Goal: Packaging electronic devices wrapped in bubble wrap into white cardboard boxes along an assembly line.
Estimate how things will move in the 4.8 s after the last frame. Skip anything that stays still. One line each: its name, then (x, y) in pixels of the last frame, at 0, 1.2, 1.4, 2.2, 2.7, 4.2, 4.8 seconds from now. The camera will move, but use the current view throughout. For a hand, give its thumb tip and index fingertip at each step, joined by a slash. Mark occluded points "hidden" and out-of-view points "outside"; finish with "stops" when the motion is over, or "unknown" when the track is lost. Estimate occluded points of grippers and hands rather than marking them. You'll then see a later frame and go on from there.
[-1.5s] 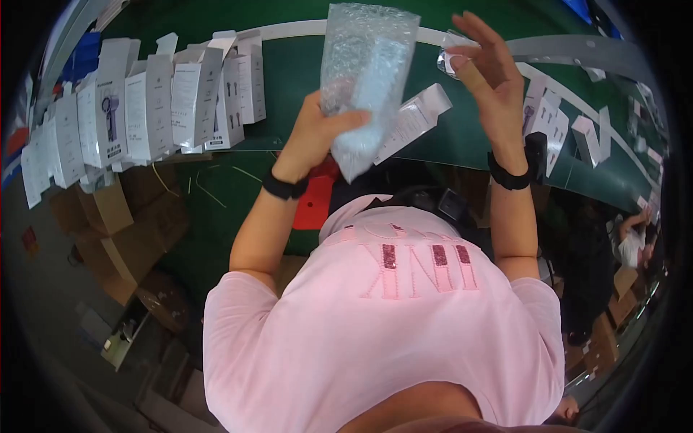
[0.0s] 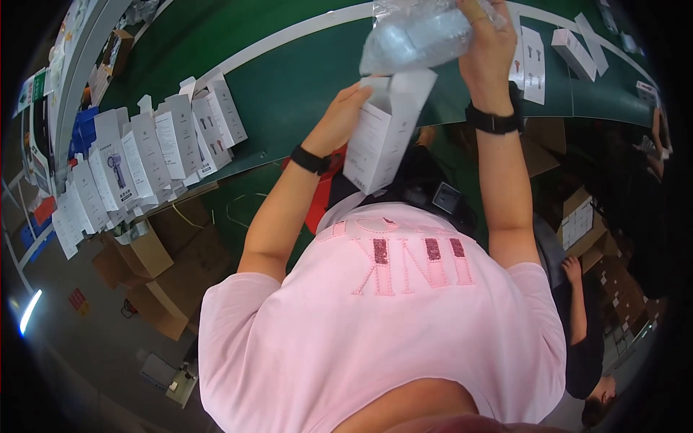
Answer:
bubble-wrapped blue fan: (420, 39) (497, 103) (502, 24) (292, 100) hidden hidden hidden
white fan box: (384, 132) (376, 103) (413, 131) (289, 123) (355, 125) (407, 144) (532, 149)
small clear accessory bag: (388, 9) (388, 9) (388, 9) (388, 9) (306, 62) hidden hidden
left hand: (371, 87)/(387, 78) (343, 55)/(366, 49) (383, 69)/(403, 66) (250, 102)/(272, 86) (313, 56)/(360, 64) (403, 129)/(426, 103) (536, 151)/(539, 92)
right hand: outside (498, 81)/(465, 31) unknown

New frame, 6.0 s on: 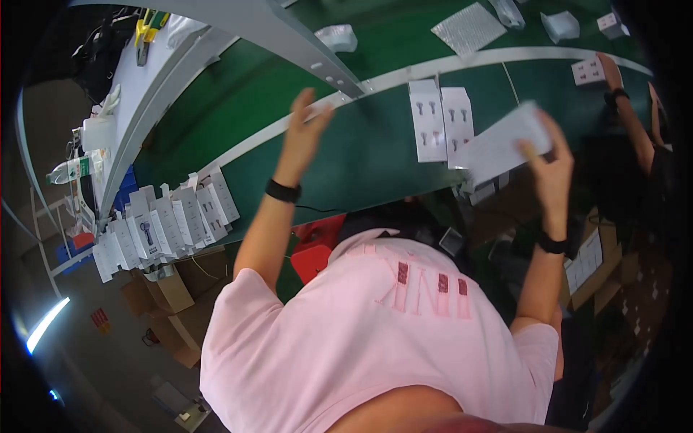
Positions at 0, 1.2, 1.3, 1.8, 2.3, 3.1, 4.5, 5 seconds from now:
white fan box: (502, 145) (576, 78) (576, 78) (576, 78) (576, 78) (576, 78) hidden hidden
bubble-wrapped blue fan: hidden (261, 185) (248, 193) (227, 204) (361, 179) (368, 168) stops
bubble-wrapped blue fan: (507, 12) (507, 12) (507, 12) (507, 12) (507, 12) (468, 7) (383, 127) (283, 206)
empty bubble wrap pouch: (468, 29) (468, 29) (468, 29) (468, 29) (468, 29) (507, 58) hidden (518, 82)
white fan box: hidden hidden hidden hidden outside outside (300, 163) (300, 163)
left hand: (332, 110)/(308, 89) (246, 157)/(274, 144) (223, 166)/(249, 151) (193, 182)/(220, 159) (404, 114)/(393, 80) (472, 23)/(464, 6) (367, 171)/(367, 128) (253, 238)/(314, 185)
right hand: (523, 142)/(536, 115) (265, 202)/(255, 169) (269, 204)/(260, 169) (256, 210)/(245, 182) (363, 152)/(359, 143) (500, 69)/(501, 63) (423, 117)/(425, 49) (267, 220)/(215, 229)

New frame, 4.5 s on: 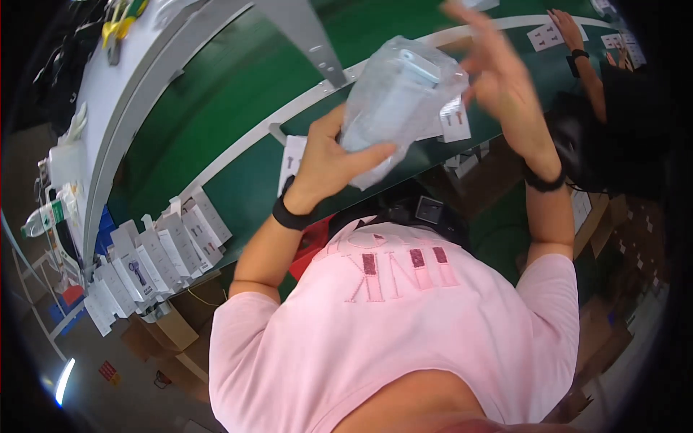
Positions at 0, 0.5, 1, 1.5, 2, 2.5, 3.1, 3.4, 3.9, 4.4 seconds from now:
bubble-wrapped blue fan: (398, 106) (305, 206) (243, 131) (233, 30) (260, 7) hidden hidden hidden hidden hidden
bubble-wrapped blue fan: outside outside outside (439, 6) (471, 25) (470, 98) (476, 113) (451, 78) (414, 80) (400, 141)
white fan box: (292, 162) (292, 162) (292, 162) (292, 162) (292, 162) (292, 162) (292, 162) (293, 155) (294, 141) (295, 128)
left hand: (392, 151)/(383, 108) (287, 241)/(340, 172) (243, 137)/(252, 129) (228, 22)/(233, 25) (211, 98)/(208, 93) (412, 148)/(395, 95) (418, 156)/(401, 108) (388, 128)/(369, 92) (377, 132)/(354, 95) (317, 128)/(257, 123)
right hand: (471, 84)/(444, 26) (319, 210)/(262, 230) (403, 79)/(418, 36) outside (471, 58)/(467, 20) (460, 126)/(493, 46) (495, 138)/(490, 122) (473, 128)/(458, 103) (462, 149)/(460, 88) (418, 87)/(408, 71)

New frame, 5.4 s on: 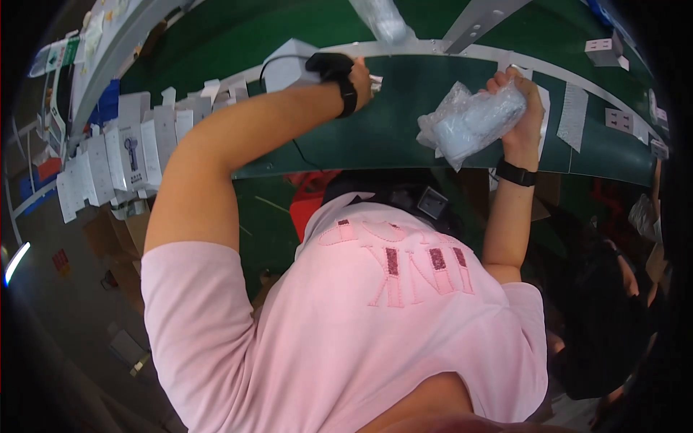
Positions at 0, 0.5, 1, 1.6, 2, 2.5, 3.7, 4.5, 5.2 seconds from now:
bubble-wrapped blue fan: (474, 121) (468, 67) (360, 131) (275, 170) (287, 115) hidden hidden hidden hidden
white fan box: (292, 67) (388, 153) (361, 177) (280, 172) (298, 147) (381, 177) (409, 181) (441, 171) (574, 130)
small clear accessory bag: hidden hidden (337, 102) (337, 102) (332, 28) hidden hidden hidden hidden
bubble-wrapped blue fan: hidden hidden hidden hidden hidden hidden (251, 64) (251, 64) (301, 67)
left hand: (363, 93)/(355, 69) (381, 86)/(396, 76) (321, 114)/(355, 92) (240, 169)/(255, 141) (234, 120)/(265, 94) (350, 99)/(396, 118) (395, 158)/(414, 125) (354, 81)/(335, 61) (309, 91)/(288, 71)
right hand: (520, 79)/(508, 72) (584, 43)/(570, 36) (370, 48)/(383, 43) (361, 80)/(350, 67) (349, 34)/(359, 25) (400, 151)/(392, 137) (428, 146)/(427, 105) (476, 154)/(476, 124) (568, 66)/(578, 55)

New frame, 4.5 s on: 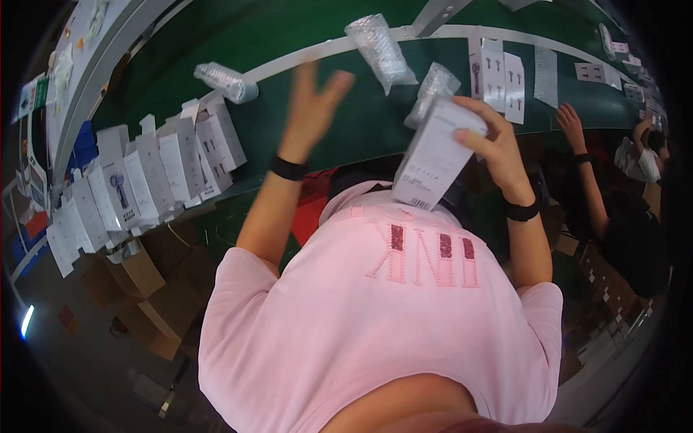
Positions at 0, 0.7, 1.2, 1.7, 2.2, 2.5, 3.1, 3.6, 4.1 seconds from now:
white fan box: (437, 154) (551, 89) (551, 89) (551, 89) (551, 89) hidden hidden hidden hidden
bubble-wrapped blue fan: (381, 51) (381, 51) (381, 51) (381, 51) (414, 72) (433, 96) (368, 125) (395, 115) (429, 43)
bubble-wrapped blue fan: (226, 82) (271, 79) (284, 82) stops
white fan box: outside outside (546, 42) (345, 134) (350, 140) (349, 109) (349, 109) (349, 109) (363, 129)
left hand: (335, 82)/(310, 65) (284, 101)/(259, 85) (517, 122)/(498, 40) (332, 105)/(346, 113) (347, 134)/(345, 109) (367, 142)/(336, 86) (353, 125)/(422, 136) (364, 136)/(406, 130) (341, 103)/(345, 112)
right hand: (469, 132)/(462, 103) (531, 28)/(540, 16) (540, 89)/(539, 79) (378, 47)/(396, 22) (409, 70)/(422, 3) (422, 120)/(451, 29) (416, 134)/(391, 105) (385, 136)/(388, 40) (468, 13)/(455, 6)

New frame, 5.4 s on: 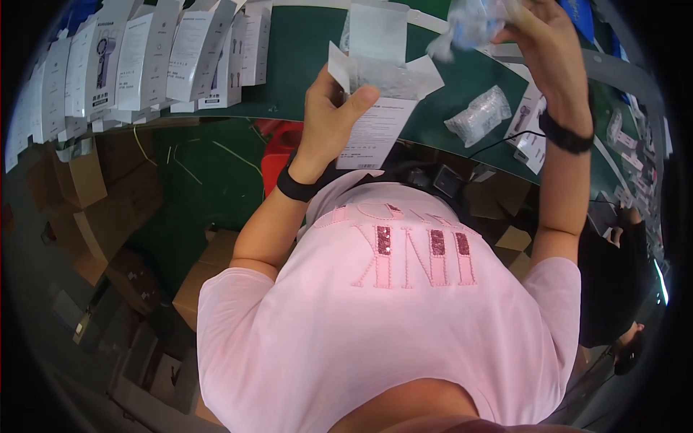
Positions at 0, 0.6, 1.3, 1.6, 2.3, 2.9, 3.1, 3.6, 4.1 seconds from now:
white fan box: (379, 108) (444, 150) (470, 186) (480, 189) (485, 195) (544, 156) (559, 166) stops
white fan box: (539, 121) (539, 121) (539, 121) (539, 121) (539, 121) (532, 127) (541, 159) (425, 107) (408, 102)
small clear accessory bag: hidden hidden hidden hidden hidden hidden (520, 146) (448, 79) (440, 44)
left hand: (373, 91)/(361, 62) (478, 137)/(464, 86) (512, 197)/(526, 176) (524, 209)/(530, 193) (544, 180)/(534, 149) (536, 137)/(532, 85) (531, 183)/(533, 104) (438, 68)/(446, 92) (424, 111)/(407, 56)
right hand: (492, 5)/outside (511, 142)/(495, 123) (539, 192)/(536, 161) (541, 222)/(547, 195) (548, 207)/(549, 191) (575, 151)/(587, 149) (565, 151)/(582, 142) (511, 108)/(520, 107) (489, 104)/(501, 95)

